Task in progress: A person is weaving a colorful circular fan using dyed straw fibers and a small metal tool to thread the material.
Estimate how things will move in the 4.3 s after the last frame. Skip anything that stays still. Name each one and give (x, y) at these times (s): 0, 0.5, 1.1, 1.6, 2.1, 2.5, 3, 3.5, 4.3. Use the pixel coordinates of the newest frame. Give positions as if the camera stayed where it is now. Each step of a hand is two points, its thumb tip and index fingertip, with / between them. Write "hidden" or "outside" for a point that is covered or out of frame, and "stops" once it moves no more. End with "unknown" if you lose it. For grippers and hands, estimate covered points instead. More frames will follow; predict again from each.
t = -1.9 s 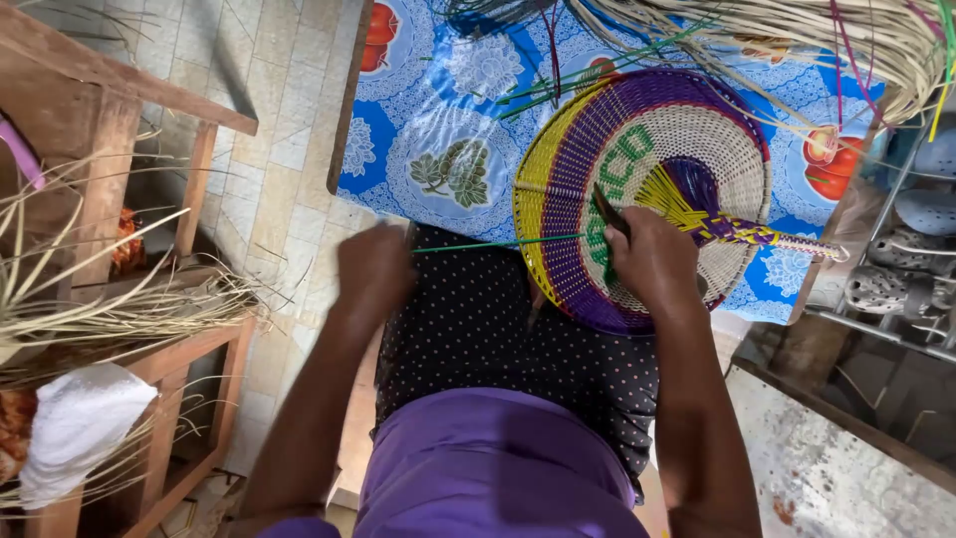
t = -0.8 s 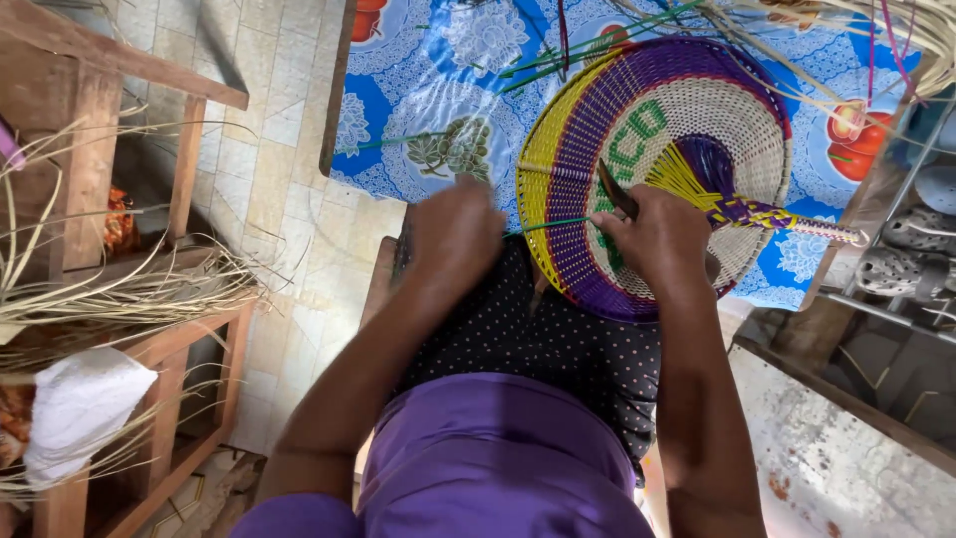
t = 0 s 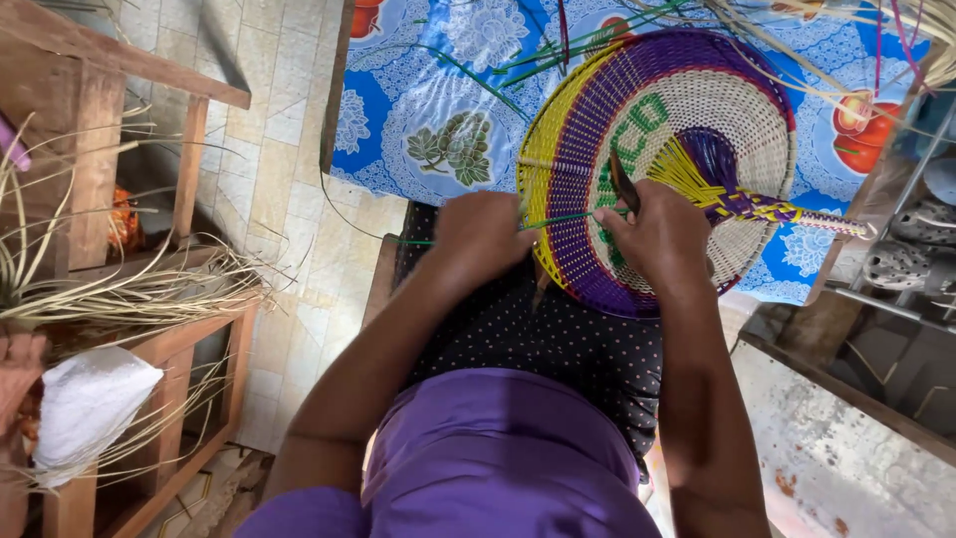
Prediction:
round woven straw fan: (656, 173) (655, 172) (655, 171) (655, 171) (652, 170) (649, 169) (646, 169) (634, 175) (654, 169)
small dark knife: (623, 185) (625, 185) (626, 187) (626, 187) (628, 222) (603, 241) (600, 243) (641, 232) (719, 204)
green straw strand: (545, 223) (552, 220) (539, 222) (539, 223) (550, 225) (449, 250) (446, 247) (432, 248) (642, 207)
left hand: (539, 240)/(514, 231) (538, 228)/(522, 229) (501, 221)/(489, 235) (498, 221)/(485, 234) (544, 243)/(518, 242) (586, 220)/(571, 220) (579, 219)/(569, 218) (558, 232)/(551, 249) (583, 214)/(596, 212)
right hand: (602, 216)/(624, 214) (616, 214)/(624, 213) (620, 210)/(627, 210) (616, 211)/(630, 211) (632, 236)/(634, 239) (616, 260)/(602, 228) (611, 260)/(601, 231) (597, 246)/(608, 210) (679, 204)/(713, 228)

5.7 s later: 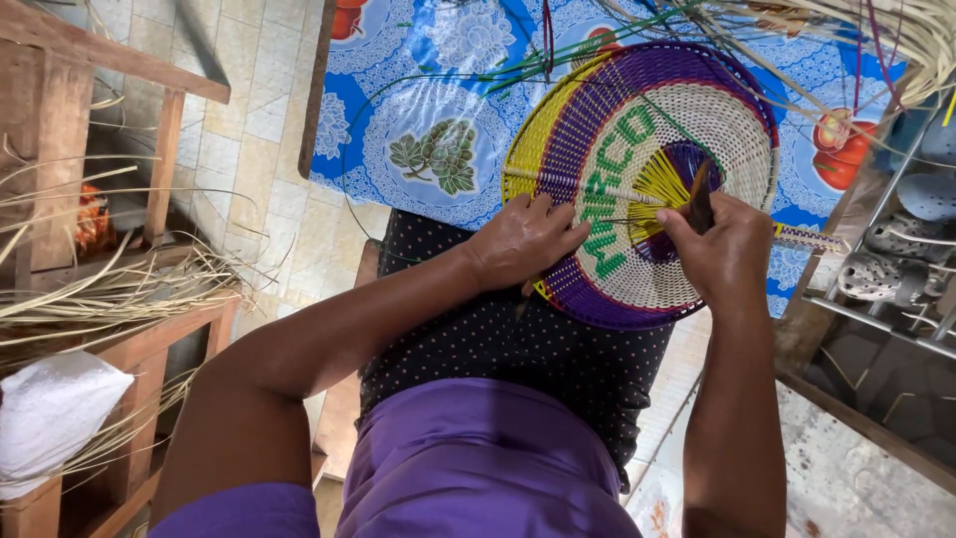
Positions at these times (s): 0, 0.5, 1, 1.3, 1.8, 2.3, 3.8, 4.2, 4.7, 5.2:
small dark knife: (699, 200) (661, 197) (631, 203) (624, 202) (626, 203) (628, 210) (634, 213) stops
green straw strand: (627, 221) (603, 219) (555, 225) (570, 225) (447, 243) (591, 207) (510, 230) (593, 228) (536, 232) (601, 224)
left hand: (566, 234)/(591, 218) (568, 219)/(572, 208) (518, 238)/(512, 239) (552, 242)/(546, 239) (311, 273)/(306, 269) (573, 221)/(557, 223) (432, 241)/(425, 238) (586, 235)/(558, 236) (481, 235)/(467, 234) (586, 221)/(569, 226)
right hand: (659, 217)/(679, 220) (619, 221)/(655, 225) (620, 228)/(639, 224) (607, 230)/(633, 230) (621, 227)/(634, 220) (613, 229)/(631, 221) (621, 221)/(634, 234) (613, 224)/(630, 234) (622, 223)/(633, 228) (619, 226)/(632, 225)

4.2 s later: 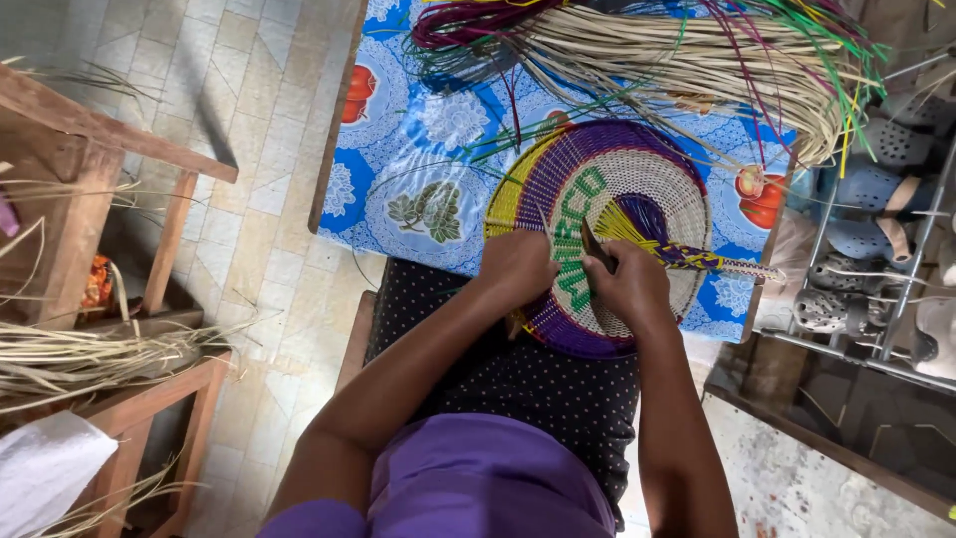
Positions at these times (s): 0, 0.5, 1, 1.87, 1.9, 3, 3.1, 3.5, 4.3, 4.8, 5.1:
small dark knife: (595, 247) (597, 247) (599, 245) (595, 246) (594, 246) (604, 242) (603, 246) (605, 247) (607, 268) (577, 277) (576, 277)
green straw strand: (565, 265) (516, 269) (572, 264) (547, 267) (546, 266) (572, 256) (567, 261) (544, 265) (547, 266) (407, 319) (414, 319)
left hand: (559, 270)/(535, 273) (468, 273)/(456, 274) (559, 262)/(545, 267) (521, 284)/(504, 277) (521, 285)/(503, 278) (557, 250)/(544, 267) (555, 264)/(542, 272) (524, 267)/(510, 272) (518, 267)/(511, 274) (549, 270)/(541, 274) (555, 267)/(547, 273)
right hand: (581, 259)/(596, 268) (588, 259)/(598, 263) (586, 262)/(598, 262) (587, 258)/(593, 259) (587, 259)/(592, 260) (590, 253)/(602, 250) (591, 255)/(597, 258) (593, 255)/(599, 259) (624, 291)/(609, 259) (594, 290)/(575, 271) (592, 296)/(576, 272)

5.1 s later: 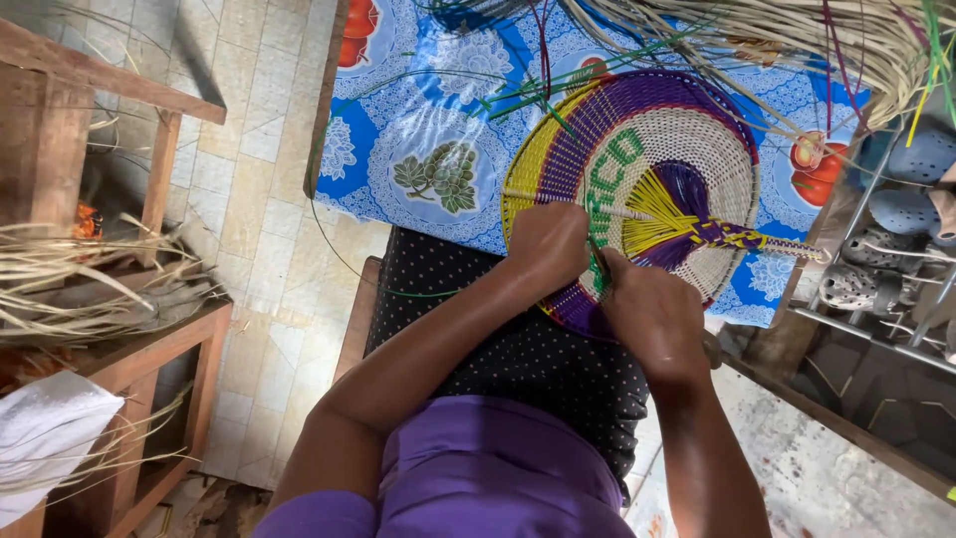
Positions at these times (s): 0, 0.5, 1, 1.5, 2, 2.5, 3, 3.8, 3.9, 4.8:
round woven straw fan: (630, 205) (630, 219) (631, 227) (631, 219) (633, 210) stops
small dark knife: (600, 262) (603, 262) (628, 259) (714, 236) (702, 232) (680, 229) (692, 213) (686, 205) (684, 206) (623, 210)
green straw strand: (418, 296) (317, 258) (325, 253) (621, 226) (624, 239) (619, 240) (619, 239) (616, 237) (615, 236) (586, 239)
left hand: (574, 244)/(565, 250) (572, 228)/(566, 233) (599, 285)/(584, 309) (568, 252)/(561, 248) (566, 242)/(584, 233) (568, 239)/(592, 230) (565, 241)/(592, 233) (567, 244)/(581, 237) (567, 243)/(580, 237) (562, 238)/(552, 248)
right hand: (617, 286)/(600, 254) (617, 280)/(611, 255) (592, 275)/(605, 290) (675, 240)/(689, 262) (665, 238)/(684, 251) (653, 242)/(674, 253) (658, 232)/(678, 255) (655, 234)/(670, 244) (649, 237)/(666, 247) (613, 242)/(626, 241)

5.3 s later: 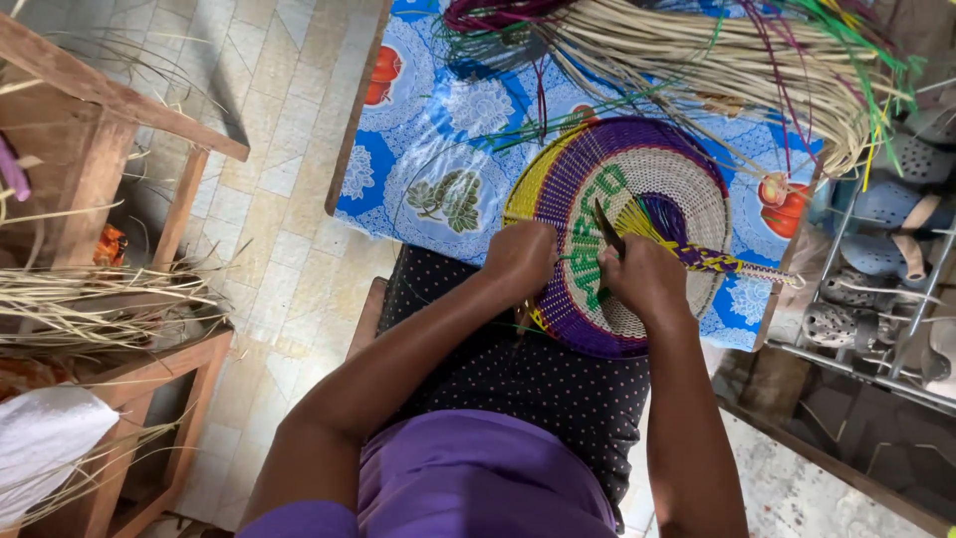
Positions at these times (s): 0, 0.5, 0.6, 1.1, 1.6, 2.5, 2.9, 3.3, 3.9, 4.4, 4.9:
green straw strand: (575, 259) (501, 248) (542, 256) (576, 263) (543, 258) (558, 258) (575, 257) (542, 257) (530, 257) stops
left hand: (550, 259)/(546, 262) (394, 222)/(391, 225) (506, 236)/(493, 233) (556, 262)/(548, 268) (504, 233)/(490, 228) (539, 277)/(507, 277) (554, 255)/(541, 265) (495, 260)/(479, 261) (474, 257)/(465, 264) stops

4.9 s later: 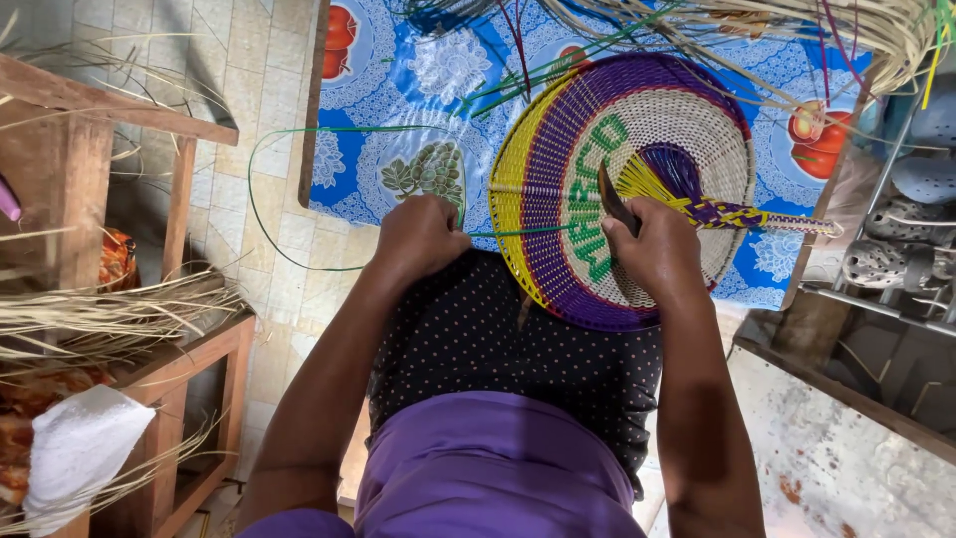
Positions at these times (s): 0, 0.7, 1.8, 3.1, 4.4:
small dark knife: (615, 202) (590, 250) (614, 262) (670, 213) (662, 197)
green straw strand: (523, 232) (427, 254) (425, 277) (599, 228) (602, 223)
left hand: (460, 242)/(451, 246) (573, 233)/(561, 237) (570, 286)/(566, 308) (538, 234)/(565, 227) (539, 235)/(561, 221)
right hand: (606, 225)/(617, 223) (608, 269)/(587, 242) (561, 276)/(553, 245) (632, 225)/(657, 233) (631, 221)/(654, 227)

